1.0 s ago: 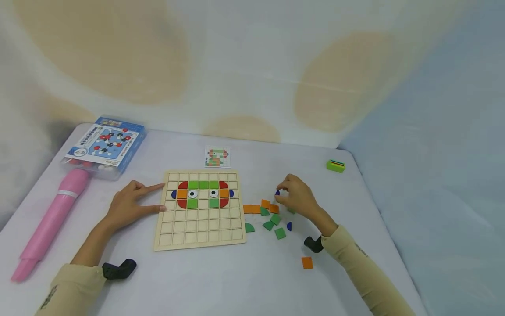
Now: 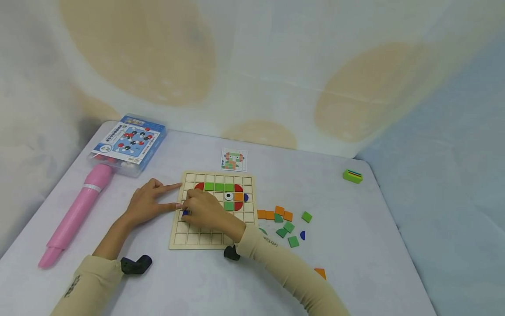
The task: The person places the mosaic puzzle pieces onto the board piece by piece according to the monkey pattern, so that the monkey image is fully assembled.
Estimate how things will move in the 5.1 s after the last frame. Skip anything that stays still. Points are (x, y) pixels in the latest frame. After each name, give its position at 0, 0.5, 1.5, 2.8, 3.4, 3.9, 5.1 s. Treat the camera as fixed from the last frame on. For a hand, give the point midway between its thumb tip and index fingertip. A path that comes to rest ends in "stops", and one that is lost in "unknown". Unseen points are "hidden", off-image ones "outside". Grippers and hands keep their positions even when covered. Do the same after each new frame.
green quarter-circle tile: (263, 232) (263, 232) (263, 232) (265, 226) (267, 226) (267, 227) (195, 216)
right hand: (184, 215) (186, 216) (251, 199) (266, 226) (267, 227) (269, 228) (198, 217)

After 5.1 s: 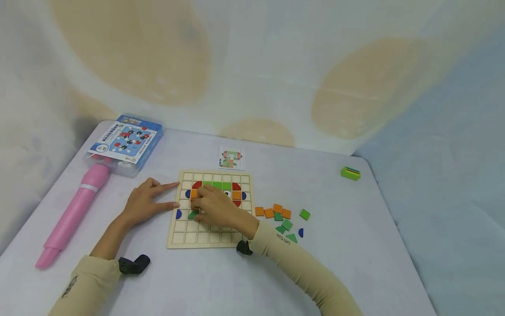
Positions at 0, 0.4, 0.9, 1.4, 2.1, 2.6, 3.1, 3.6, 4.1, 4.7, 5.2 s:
orange square tile: (278, 208) (278, 208) (278, 208) (278, 207) (221, 212) (206, 214) stops
orange square tile: (269, 212) (269, 212) (269, 212) (269, 212) (269, 212) (269, 212) (269, 212) (269, 212) (269, 212) (219, 214) (216, 214)
right hand: (195, 216) (194, 217) (247, 202) (280, 209) (225, 214) (210, 216) (205, 216) (257, 209) (271, 214) (225, 215) (219, 216)

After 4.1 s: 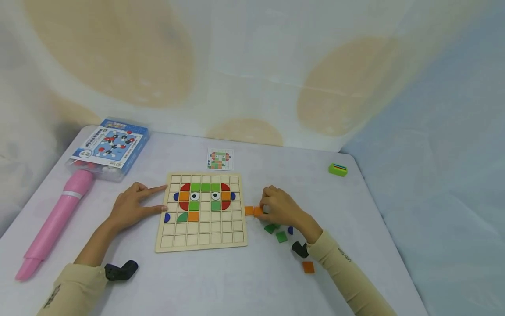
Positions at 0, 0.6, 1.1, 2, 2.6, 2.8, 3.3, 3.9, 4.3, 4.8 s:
orange square tile: (258, 212) (207, 215) stops
blue semicircle tile: (290, 230) (290, 230) (290, 230) (290, 230) (290, 230) (290, 230) (290, 230) (291, 230) (290, 228) (271, 217)
right hand: (261, 213) (213, 216) (208, 218) (248, 209) (255, 210) (258, 207) (291, 223) (292, 227) (291, 230) (269, 220)

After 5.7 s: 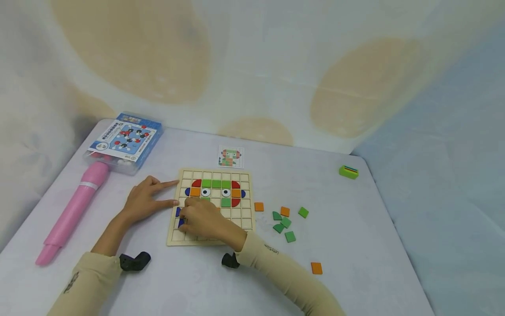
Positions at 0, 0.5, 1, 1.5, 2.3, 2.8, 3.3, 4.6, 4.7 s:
lime green square tile: (303, 212) (303, 212) (303, 212) (303, 212) (303, 211) (234, 213) (193, 223) stops
right hand: (182, 224) (181, 224) (194, 218) (271, 204) (303, 212) (236, 215) (194, 225) (287, 223) (287, 224)

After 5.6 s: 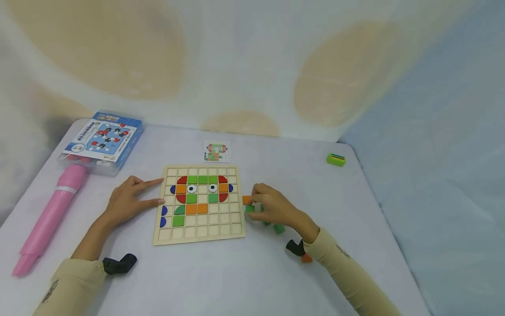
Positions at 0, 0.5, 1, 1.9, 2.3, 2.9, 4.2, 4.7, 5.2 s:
orange square tile: (247, 200) (247, 200) (247, 200) (247, 200) (247, 200) (247, 200) (207, 216) (202, 219) (203, 219)
green square tile: (250, 210) (205, 217) (195, 219) (191, 220) stops
right hand: (250, 212) (206, 220) (195, 221) (191, 222) (189, 222) (212, 210) (210, 218) (206, 221) (213, 215)

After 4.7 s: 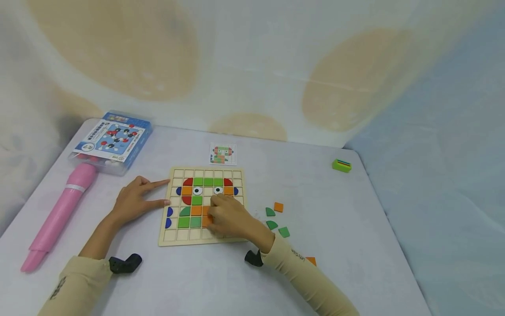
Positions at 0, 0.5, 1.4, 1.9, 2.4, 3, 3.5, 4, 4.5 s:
green quarter-circle tile: (270, 212) (270, 212) (270, 213) (232, 218) (217, 221) stops
right hand: (211, 223) (218, 218) (269, 212) (233, 219) (218, 224) (254, 213) (274, 225) stops

